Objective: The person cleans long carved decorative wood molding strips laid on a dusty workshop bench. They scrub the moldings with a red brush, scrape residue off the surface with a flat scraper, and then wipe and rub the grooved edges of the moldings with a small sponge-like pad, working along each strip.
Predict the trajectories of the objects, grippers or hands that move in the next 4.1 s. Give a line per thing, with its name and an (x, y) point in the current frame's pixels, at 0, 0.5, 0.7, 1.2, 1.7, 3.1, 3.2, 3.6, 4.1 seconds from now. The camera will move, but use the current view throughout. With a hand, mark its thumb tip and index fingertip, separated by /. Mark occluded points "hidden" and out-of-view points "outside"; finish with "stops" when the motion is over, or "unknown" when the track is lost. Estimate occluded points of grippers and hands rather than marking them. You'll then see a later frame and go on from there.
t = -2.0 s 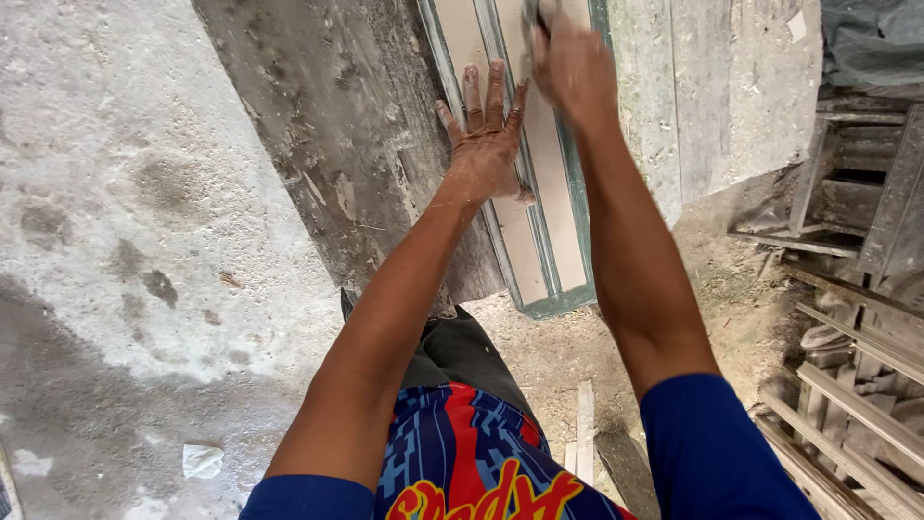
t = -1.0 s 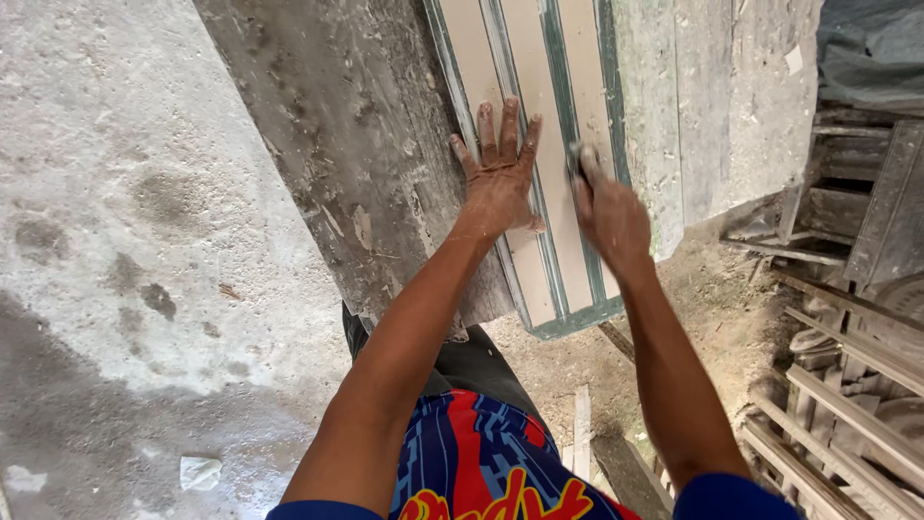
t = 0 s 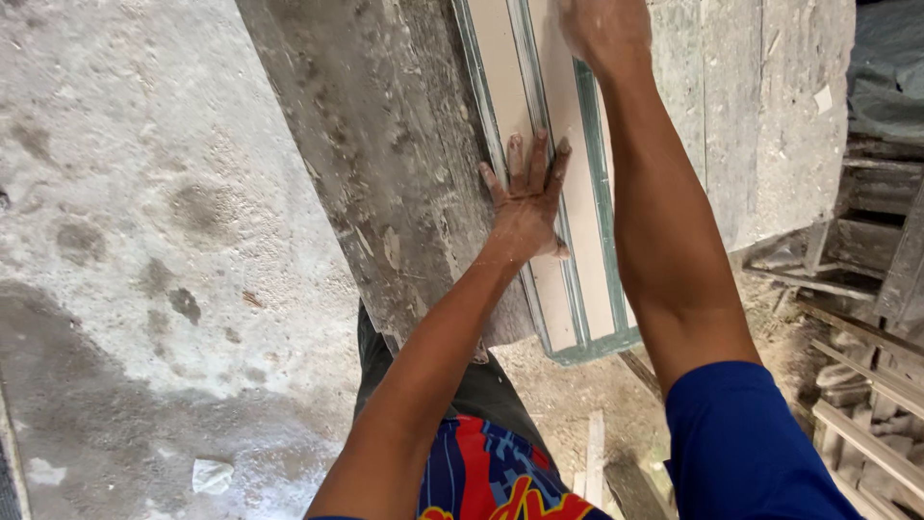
small gray sponge pad: (580, 53) (587, 81) (590, 92) (607, 185) (591, 336) (572, 250) (560, 193) (574, 239) (580, 258)
left hand: (566, 264)/(563, 143) (568, 262)/(563, 145) (569, 259)/(565, 143) (565, 264)/(564, 147) (567, 221)/(548, 131) (537, 160)/(484, 119) (532, 162)/(482, 124) (534, 170)/(482, 126) (532, 190)/(483, 131)
right hand: (575, 5)/(582, 16) outside (593, 106)/(599, 83) (608, 197)/(613, 183) (588, 359)/(598, 336) (564, 269)/(573, 243) (555, 217)/(563, 196) (571, 262)/(576, 241) (573, 272)/(582, 246)

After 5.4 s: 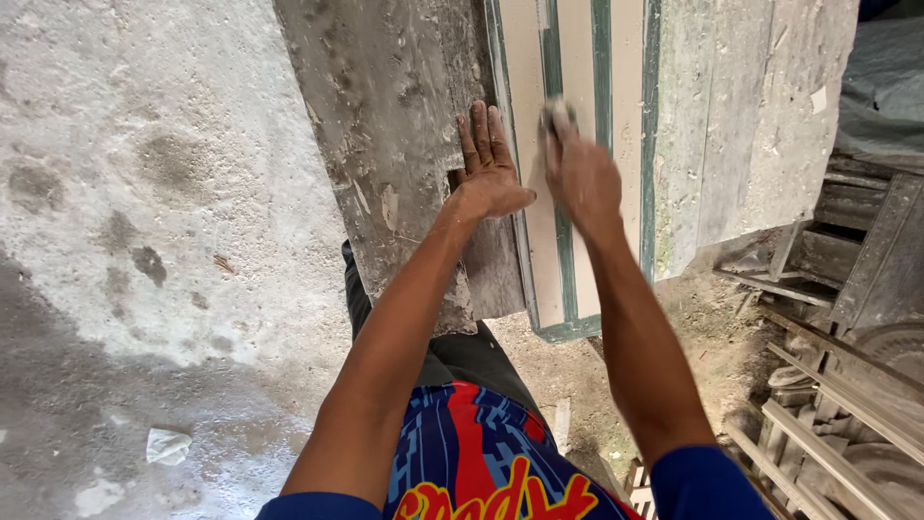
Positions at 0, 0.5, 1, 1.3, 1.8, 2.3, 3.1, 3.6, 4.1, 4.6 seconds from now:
small gray sponge pad: (557, 117) (553, 83) (552, 53) outside outside (545, 15) (547, 287) (543, 273) (536, 244) (537, 180)
left hand: (525, 191)/(487, 108) (525, 194)/(487, 113) (525, 196)/(482, 116) (527, 191)/(489, 106) (529, 190)/(489, 110) (540, 199)/(504, 127) (485, 116)/(489, 76) (427, 108)/(405, 55) (401, 89)/(371, 41) (297, 69)/(302, 46)
right hand: (551, 134)/(557, 118) (546, 99)/(557, 74) (545, 70)/(553, 49) outside outside (527, 33)/(549, 8) (542, 312)/(555, 288) (536, 289)/(544, 262) (532, 268)/(534, 240) (529, 203)/(536, 179)

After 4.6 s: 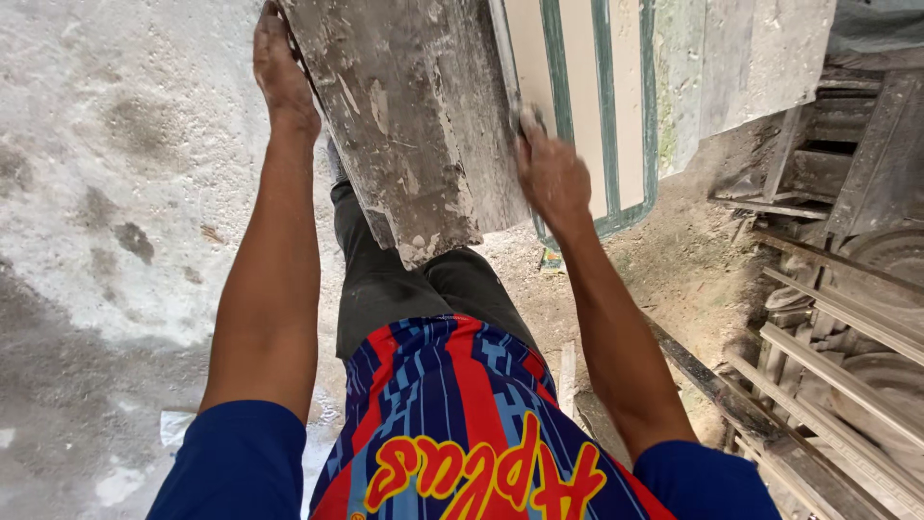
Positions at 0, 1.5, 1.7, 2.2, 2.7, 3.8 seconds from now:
small gray sponge pad: (527, 120) (555, 240) (529, 82) (524, 49) (539, 110) outside
left hand: (265, 19)/outside (304, 70)/(299, 45) (307, 70)/(299, 43) (318, 61)/(304, 43) (325, 59)/(312, 47) outside
right hand: (521, 145)/(525, 120) (544, 251)/(551, 222) (521, 99)/(533, 66) (519, 69)/(527, 43) (524, 121)/(533, 81) outside

